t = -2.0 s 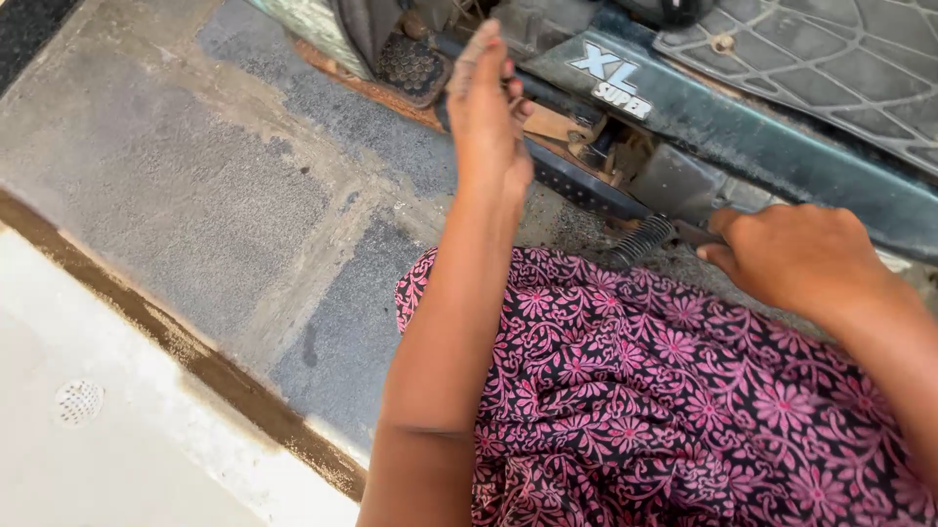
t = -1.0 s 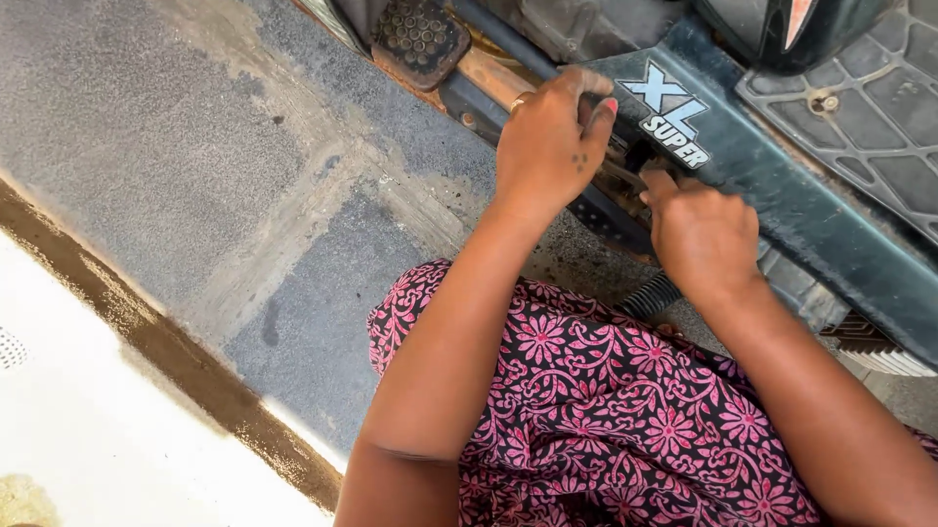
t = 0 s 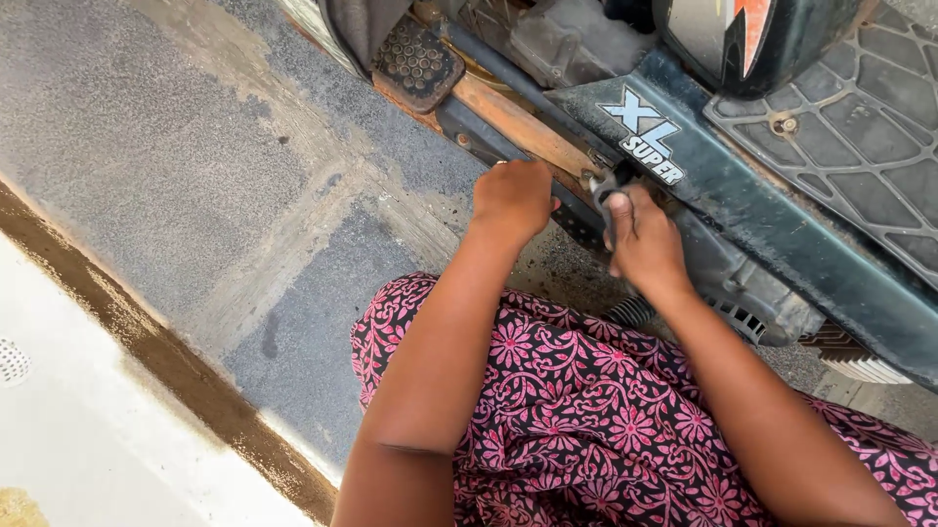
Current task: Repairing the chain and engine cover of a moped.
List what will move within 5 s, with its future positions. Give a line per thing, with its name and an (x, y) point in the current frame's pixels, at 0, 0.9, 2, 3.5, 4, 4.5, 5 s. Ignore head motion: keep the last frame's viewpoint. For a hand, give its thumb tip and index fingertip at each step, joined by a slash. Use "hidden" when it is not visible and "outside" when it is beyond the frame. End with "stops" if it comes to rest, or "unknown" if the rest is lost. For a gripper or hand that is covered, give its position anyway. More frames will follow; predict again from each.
left hand: (557, 211)/(537, 194) (552, 204)/(549, 198) (547, 183)/(533, 158) (587, 181)/(546, 174) (554, 207)/(555, 205) (575, 202)/(577, 194) (576, 197)/(579, 188)
right hand: (608, 200)/(613, 207) (622, 219)/(619, 203) (593, 215)/(607, 213) (612, 229)/(614, 213) (610, 226)/(611, 212) (621, 224)/(622, 212) (613, 214)/(630, 211)

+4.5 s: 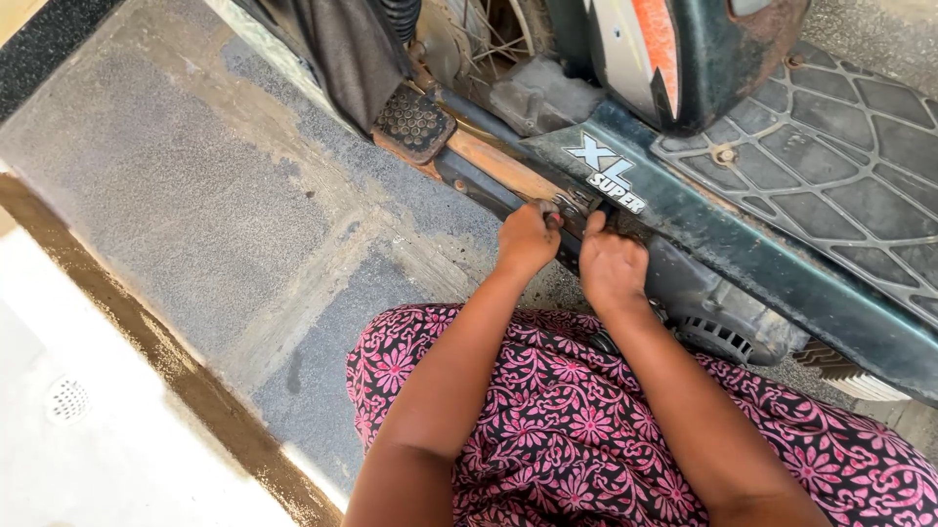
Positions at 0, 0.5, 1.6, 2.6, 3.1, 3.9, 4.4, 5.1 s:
dark metal wrench: (572, 224) (575, 218) (558, 246) (537, 219) (540, 213) (542, 203) (553, 214) (551, 215)
left hand: (552, 222)/(555, 214) (553, 217)/(556, 209) (550, 253)/(536, 250) (529, 227)/(493, 226) (522, 197)/(522, 215) (531, 182)/(497, 180) (542, 174)/(500, 167) (530, 171)/(496, 172)
right hand: (596, 240)/(597, 229) (585, 231)/(602, 227) (561, 238)/(576, 242) (576, 215)/(588, 218) (573, 217)/(590, 225) (574, 219)/(595, 227) stops

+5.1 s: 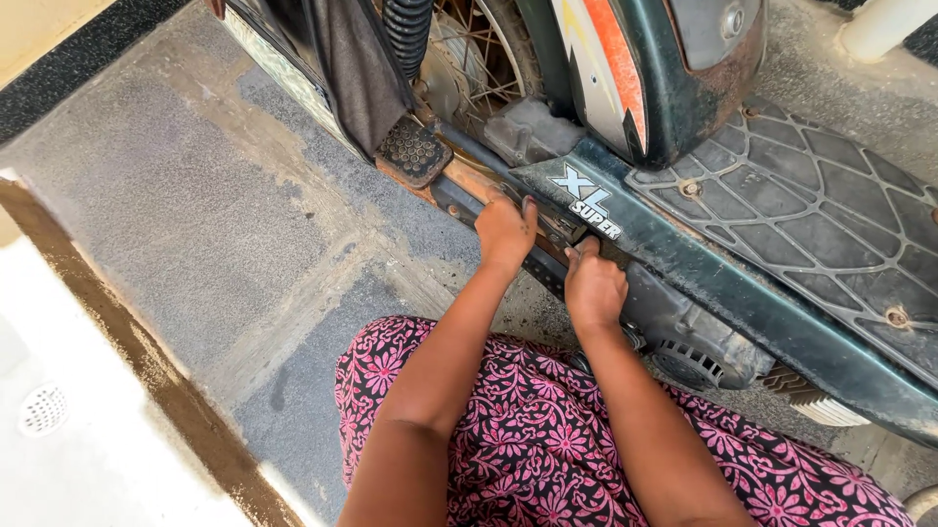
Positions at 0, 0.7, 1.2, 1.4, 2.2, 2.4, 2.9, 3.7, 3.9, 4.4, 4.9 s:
dark metal wrench: (550, 240) (547, 237) (541, 234) (531, 228) (537, 228) (536, 232) (532, 229) (536, 231) (533, 229) (534, 234) (537, 239)
left hand: (530, 199)/(499, 199) (530, 199)/(504, 206) (517, 187)/(497, 193) (515, 191)/(494, 197) (513, 190)/(493, 193) (514, 189)/(492, 188) (508, 197)/(499, 221) (512, 192)/(496, 204) (503, 197)/(490, 208) (497, 204)/(511, 234) (501, 213)/(505, 243)
right hand: (569, 250)/(586, 253) (568, 248)/(583, 251) (556, 254)/(570, 260) (558, 254)/(570, 261) (566, 250)/(577, 256) (565, 251)/(576, 258) (569, 251)/(577, 254) (563, 254)/(573, 261) (564, 252)/(575, 259) (569, 247)/(574, 260) (566, 251)/(564, 267)

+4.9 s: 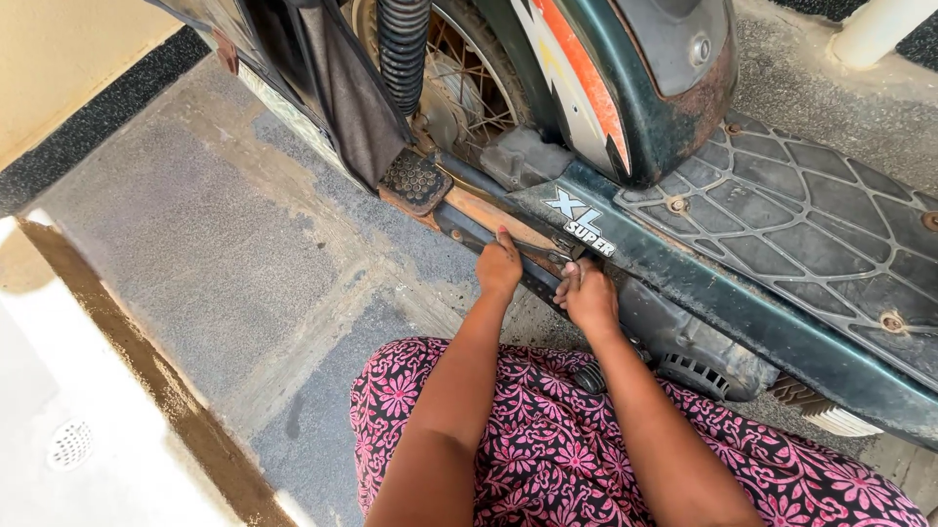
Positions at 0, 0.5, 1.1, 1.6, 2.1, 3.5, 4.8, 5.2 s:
left hand: (502, 227)/(508, 257) (500, 230)/(507, 258) (500, 234)/(511, 259) (497, 231)/(510, 258) (496, 231)/(517, 259) (481, 229)/(478, 230) (492, 227)/(485, 232) (489, 207)/(484, 212)
right hand: (565, 261)/(564, 277) (568, 254)/(553, 280) (564, 260)/(559, 290) (566, 257)/(561, 288) (565, 252)/(561, 296) (513, 268)/(511, 256) (514, 268)/(504, 245) (510, 263)/(500, 238)

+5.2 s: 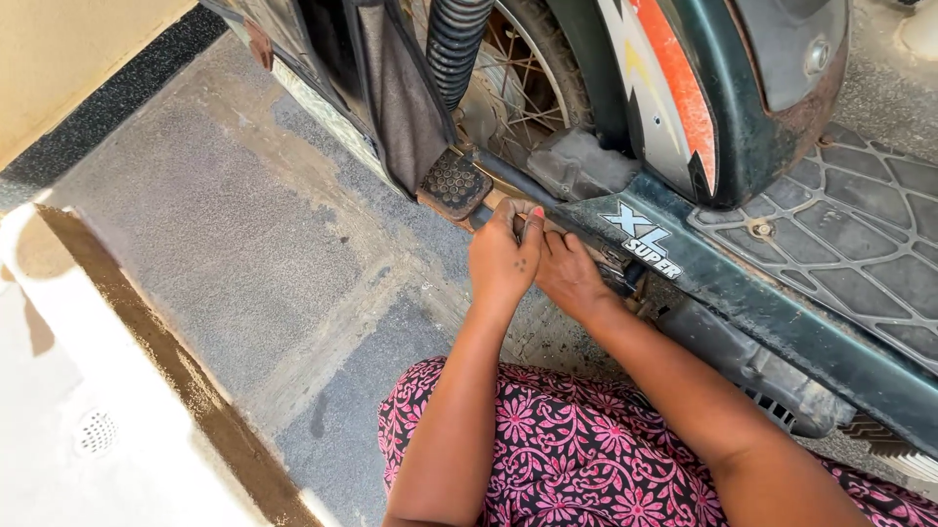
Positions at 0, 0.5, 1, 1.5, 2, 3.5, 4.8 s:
dark metal wrench: hidden hidden hidden hidden (574, 290) (619, 270) (617, 271)
left hand: (540, 211)/(532, 215) (539, 212)/(531, 216) (538, 223)/(529, 222) (536, 219)/(526, 219) (539, 219)/(528, 218) (588, 249)/(583, 270) (589, 241)/(587, 256)
right hand: (548, 265)/(538, 237) (548, 263)/(541, 227) (544, 249)/(538, 218) (545, 253)/(536, 229) (603, 290)/(599, 274) (661, 293)/(668, 289) (665, 307)/(654, 279)

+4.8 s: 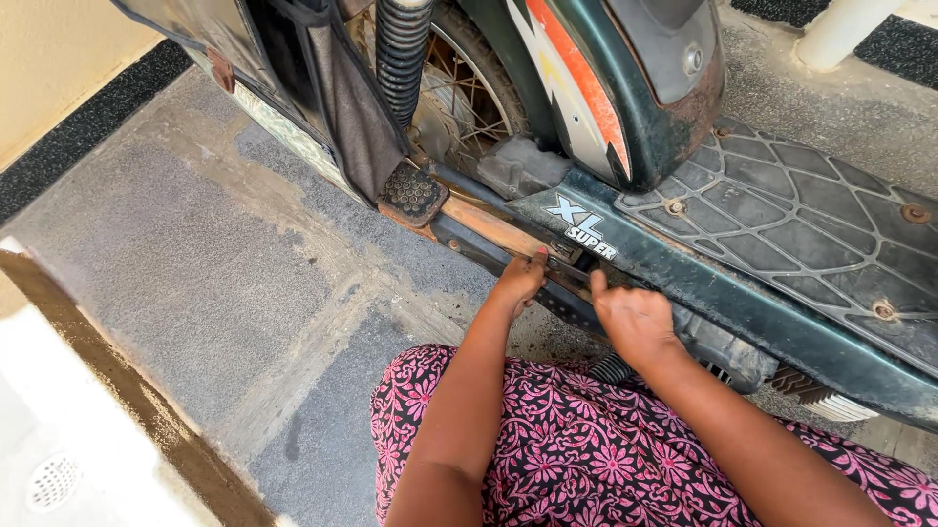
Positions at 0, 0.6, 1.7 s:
right hand: (614, 302)/(603, 277) (587, 308)/(585, 286) (597, 302)/(597, 275)

